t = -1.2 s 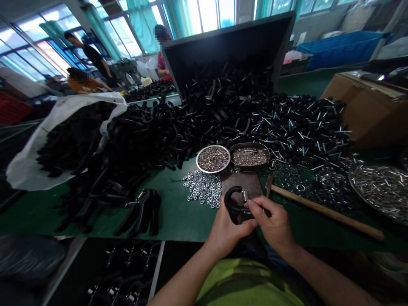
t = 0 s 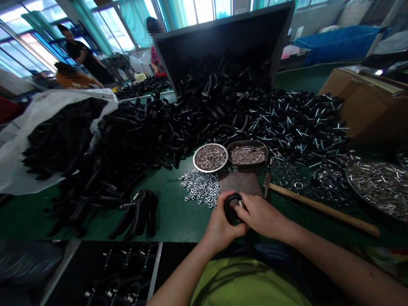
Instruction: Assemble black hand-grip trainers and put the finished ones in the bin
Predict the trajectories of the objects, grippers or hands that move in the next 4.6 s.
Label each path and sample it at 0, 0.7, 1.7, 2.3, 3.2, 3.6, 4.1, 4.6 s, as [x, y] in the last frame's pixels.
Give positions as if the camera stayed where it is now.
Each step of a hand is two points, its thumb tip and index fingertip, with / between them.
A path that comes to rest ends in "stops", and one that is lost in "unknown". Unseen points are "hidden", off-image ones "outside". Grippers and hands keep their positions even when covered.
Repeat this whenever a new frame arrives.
black hand-grip trainer: [234, 210] [234, 207] [233, 205] [238, 206] [238, 207] [237, 206] [235, 199] [239, 202]
wooden-handled hammer: [314, 205] [314, 205] [314, 205] [311, 204] [286, 205] [301, 215] [282, 191] [282, 191]
left hand: [247, 225]/[235, 193] [205, 161]/[204, 161] [214, 170]/[213, 170] [234, 195]/[233, 196] [230, 207]/[235, 196] [228, 207]/[230, 193] [241, 205]/[241, 197] [250, 222]/[246, 205]
right hand: [236, 203]/[237, 206] [213, 160]/[214, 162] [234, 182]/[235, 184] [279, 197]/[284, 192] [262, 194]/[254, 187] [275, 204]/[269, 193] [258, 159]/[256, 161] [247, 156]/[248, 157]

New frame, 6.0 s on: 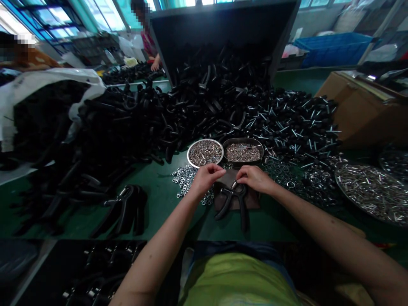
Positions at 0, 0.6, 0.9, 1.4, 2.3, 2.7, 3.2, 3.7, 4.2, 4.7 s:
black hand-grip trainer: [234, 202] [240, 200] [241, 200] [240, 199] [216, 185] [216, 186] [216, 187] [222, 197] [230, 198] [229, 207]
wooden-handled hammer: [277, 191] [277, 191] [308, 207] stops
left hand: [227, 171]/[223, 173] [240, 196]/[236, 194] [240, 195]/[236, 194] [236, 199]/[239, 192] [216, 189]/[218, 181] [214, 191]/[218, 184] [214, 193]/[218, 186] [215, 204]/[220, 186] [216, 211]/[235, 196] [218, 214]/[232, 200]
right hand: [238, 181]/[237, 181] [253, 180]/[251, 178] [275, 188]/[274, 191] [262, 188]/[260, 189] [267, 192]/[264, 194] [263, 193]/[261, 195] [264, 194]/[260, 196] [260, 194]/[258, 197] [245, 184]/[242, 185] [240, 190]/[239, 192]

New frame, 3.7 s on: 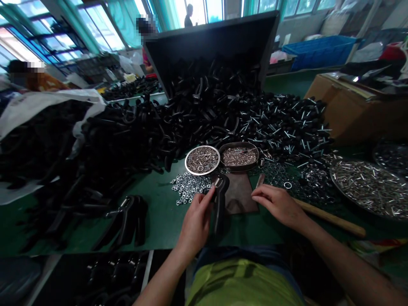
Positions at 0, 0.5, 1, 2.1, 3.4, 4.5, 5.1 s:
black hand-grip trainer: [219, 201] [227, 202] [227, 211] stops
left hand: [211, 209]/[215, 191] [213, 216]/[230, 200] [216, 219]/[229, 204] [216, 220]/[228, 204] [215, 223]/[227, 204] [219, 219]/[226, 206] [219, 217]/[220, 210]
right hand: [255, 196]/[253, 199] [240, 187]/[237, 188] [236, 194]/[236, 196] [232, 189]/[231, 189] [238, 158]/[234, 160] [257, 177]/[257, 177] [278, 198]/[281, 193]

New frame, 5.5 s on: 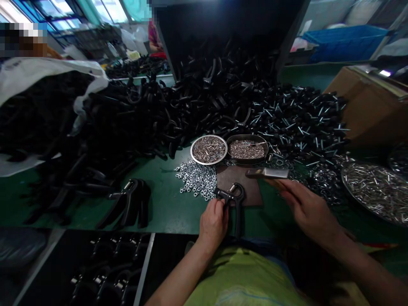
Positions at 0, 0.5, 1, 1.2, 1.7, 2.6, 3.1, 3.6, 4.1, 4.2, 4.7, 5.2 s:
black hand-grip trainer: [233, 202] [234, 204] [220, 194] [226, 199] [229, 202] [225, 199] [230, 208] [243, 207] [254, 183] stops
wooden-handled hammer: [303, 204] [284, 214] [322, 216] [318, 211] [312, 202] stops
left hand: [225, 208]/[225, 206] [224, 208]/[226, 206] [223, 201]/[225, 195] [227, 202]/[229, 200] [233, 210]/[233, 205] [213, 205]/[223, 189] [219, 212]/[223, 200] [235, 210]/[232, 205] [246, 184]/[246, 180] [250, 184]/[246, 179] [258, 192]/[251, 176] [258, 192]/[252, 176]
right hand: [283, 194]/[275, 182] [263, 207]/[252, 194] [287, 204]/[285, 192] [277, 199]/[272, 193] [250, 187]/[244, 190] [256, 188]/[250, 184] [256, 149]/[250, 149] [250, 143]/[247, 142] [270, 139]/[268, 134] [278, 144]/[277, 142] [275, 156]/[274, 159] [262, 164]/[262, 166]

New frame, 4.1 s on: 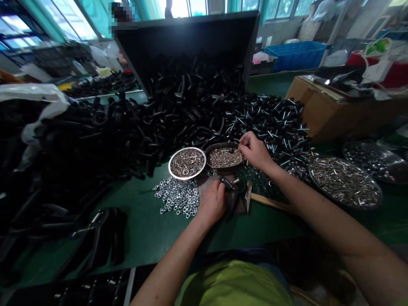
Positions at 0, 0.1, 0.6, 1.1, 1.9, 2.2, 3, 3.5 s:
black hand-grip trainer: [232, 192] [231, 193] [234, 190] [233, 191] [230, 187] [210, 190] [217, 201] [212, 203]
left hand: [225, 193]/[225, 190] [229, 193]/[225, 188] [238, 200]/[229, 184] [238, 200]/[231, 184] [232, 195]/[227, 178] [216, 195]/[209, 181] [229, 207]/[228, 195] [236, 212]/[237, 213]
right hand: [241, 147]/[239, 143] [248, 151]/[247, 149] [246, 163]/[247, 165] [238, 172]/[238, 173] [233, 155]/[229, 151] [245, 179]/[246, 180] [238, 198]/[236, 193] [249, 210]/[249, 204]

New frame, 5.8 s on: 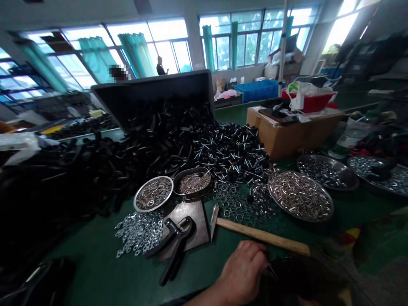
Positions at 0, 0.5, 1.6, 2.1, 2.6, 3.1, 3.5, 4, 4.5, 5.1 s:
black hand-grip trainer: [174, 242] [174, 242] [174, 242] [174, 242] [174, 242] [174, 242] [174, 242] [174, 242] [174, 242] [166, 229]
small clear plastic bag of metal parts: hidden [237, 256] [160, 159] [154, 155] [158, 170] [162, 173] stops
left hand: [264, 267]/[268, 265] [173, 220]/[182, 219] [177, 175]/[178, 174] [160, 165]/[162, 166] [147, 170]/[149, 171] [143, 193]/[146, 197] [161, 216]/[164, 219] [158, 217]/[164, 221] [174, 224]/[180, 224] [160, 237]/[169, 221]

